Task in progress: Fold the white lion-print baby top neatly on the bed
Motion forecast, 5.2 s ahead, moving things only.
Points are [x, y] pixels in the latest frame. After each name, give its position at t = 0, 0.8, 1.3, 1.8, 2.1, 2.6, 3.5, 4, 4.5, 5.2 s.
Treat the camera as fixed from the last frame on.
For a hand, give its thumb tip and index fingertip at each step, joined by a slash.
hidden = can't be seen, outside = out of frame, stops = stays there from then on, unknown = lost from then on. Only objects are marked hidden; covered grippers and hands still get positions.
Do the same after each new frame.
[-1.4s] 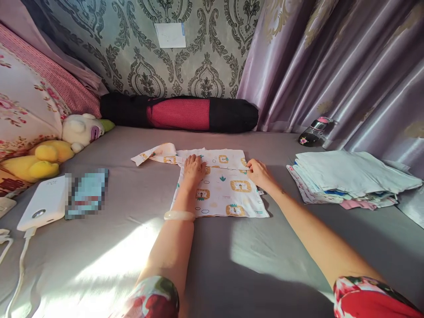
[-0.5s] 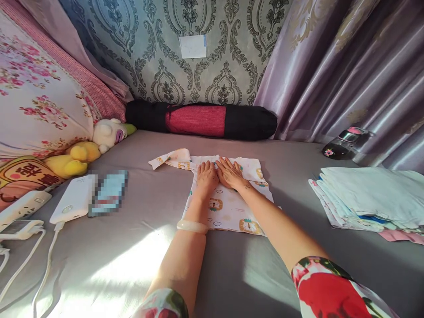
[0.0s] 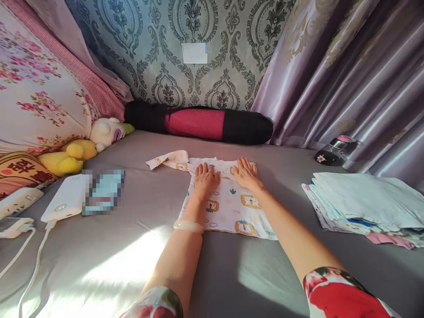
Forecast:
white lion-print baby top: [228, 197] [229, 199] [230, 197] [227, 192] [227, 192] [223, 190] [222, 190] [222, 190] [223, 192] [227, 194]
left hand: [217, 173]/[212, 167] [218, 173]/[211, 164] [216, 171]/[211, 165] [177, 162]/[175, 156] [171, 166]/[165, 163] [162, 168]/[155, 167] unknown
right hand: [233, 167]/[237, 160] [243, 168]/[249, 162] [237, 165]/[241, 159] [204, 166]/[209, 159] [204, 166]/[208, 160] [174, 165]/[168, 165] [190, 149]/[183, 148] [193, 163]/[195, 160] [201, 153]/[199, 153] [244, 155]/[230, 159]

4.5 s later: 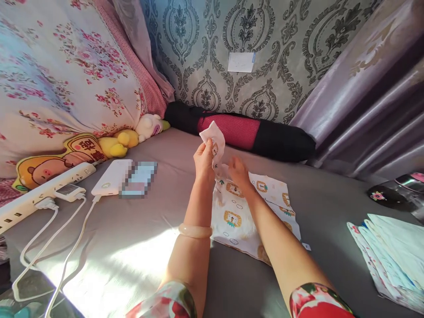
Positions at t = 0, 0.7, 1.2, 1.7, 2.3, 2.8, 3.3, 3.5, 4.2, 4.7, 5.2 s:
left hand: [213, 135]/[215, 141] [235, 178]/[237, 165] [222, 179]/[221, 174] [219, 183]/[219, 178] [241, 183]/[240, 175] [239, 179]/[233, 171] [250, 180]/[247, 172] [250, 180]/[246, 172] [240, 177]/[234, 169] [245, 180]/[242, 170] [249, 184]/[249, 178]
right hand: [230, 161]/[227, 160] [277, 173]/[260, 173] [270, 180]/[271, 177] [274, 189]/[275, 186] [254, 184]/[256, 176] [251, 186]/[254, 179] [258, 184]/[258, 177] [257, 185]/[258, 178] [269, 185]/[276, 181] [265, 183]/[269, 176] [256, 185]/[254, 177]

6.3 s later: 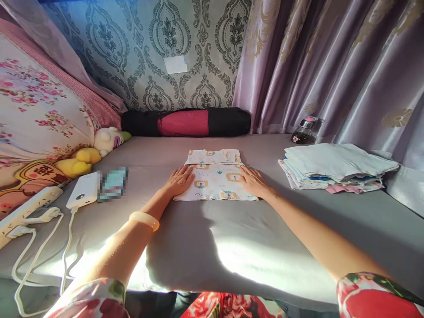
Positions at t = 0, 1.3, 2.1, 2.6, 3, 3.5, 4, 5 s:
white lion-print baby top: [215, 176] [214, 173] [214, 181] [218, 172] [218, 167] [218, 167] [219, 168] [215, 168]
left hand: [193, 175]/[193, 168] [179, 190]/[184, 182] [179, 191]/[182, 193] [185, 166]/[187, 168] [187, 156]/[188, 157] [188, 158]/[187, 159] [199, 157]/[196, 155] [212, 164]/[211, 158]
right hand: [240, 176]/[239, 168] [253, 189]/[247, 183] [261, 197]/[252, 197] [248, 167]/[247, 168] [245, 157]/[245, 159] [244, 158]/[245, 159] [236, 154]/[236, 153] [216, 166]/[214, 159]

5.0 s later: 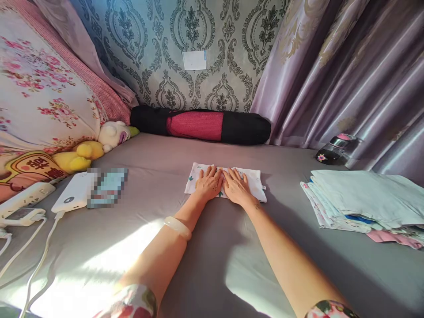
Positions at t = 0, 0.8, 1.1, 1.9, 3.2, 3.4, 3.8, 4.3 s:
left hand: [222, 178]/[221, 170] [215, 178]/[214, 168] [213, 177]/[208, 168] [206, 173]/[199, 165] [217, 176]/[217, 169] [200, 171]/[203, 164] [193, 170]/[195, 163] [183, 169]/[185, 160]
right hand: [226, 180]/[224, 171] [231, 179]/[232, 170] [234, 179]/[237, 170] [245, 176]/[253, 171] [232, 178]/[234, 170] [217, 176]/[220, 168] [210, 177]/[214, 167] [196, 174]/[200, 166]

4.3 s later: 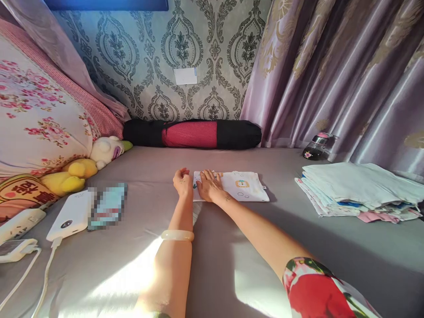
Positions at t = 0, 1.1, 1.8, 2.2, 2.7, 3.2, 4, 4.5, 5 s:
left hand: [186, 177]/[186, 168] [184, 176]/[183, 167] [189, 176]/[191, 168] [193, 175]/[197, 168] [199, 176]/[204, 170] [212, 178]/[214, 173] [208, 177]/[211, 177] [208, 179]/[207, 174] [209, 176]/[208, 172]
right hand: [199, 181]/[202, 173] [190, 185]/[191, 177] [201, 183]/[203, 176] [216, 179]/[216, 171] [224, 183]/[224, 175] [242, 174]/[244, 167] [243, 176]/[242, 175] [233, 176]/[242, 176] [242, 178]/[242, 174]

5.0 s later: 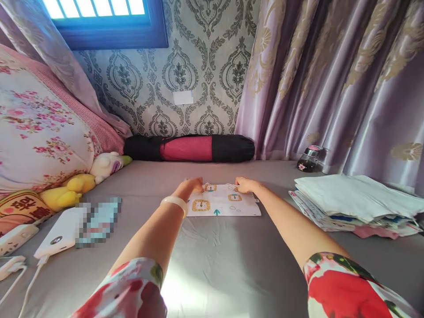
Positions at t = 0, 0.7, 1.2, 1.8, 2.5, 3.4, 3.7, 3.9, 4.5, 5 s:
white lion-print baby top: [220, 200] [220, 175] [220, 196] [219, 203] stops
left hand: [203, 190]/[201, 185] [196, 168]/[199, 165] [190, 198]/[199, 195] [192, 212]/[197, 214] [219, 200]/[219, 193] [204, 196]/[198, 193] [203, 194]/[197, 191] [208, 193]/[203, 190] [207, 196]/[201, 193] [222, 201]/[216, 195]
right hand: [235, 191]/[235, 187] [246, 169]/[241, 166] [253, 199]/[244, 198] [255, 214]/[243, 216] [222, 202]/[219, 192] [236, 195]/[239, 190] [236, 194]/[238, 189] [233, 192]/[234, 186] [234, 194]/[235, 189] [229, 197]/[226, 193]

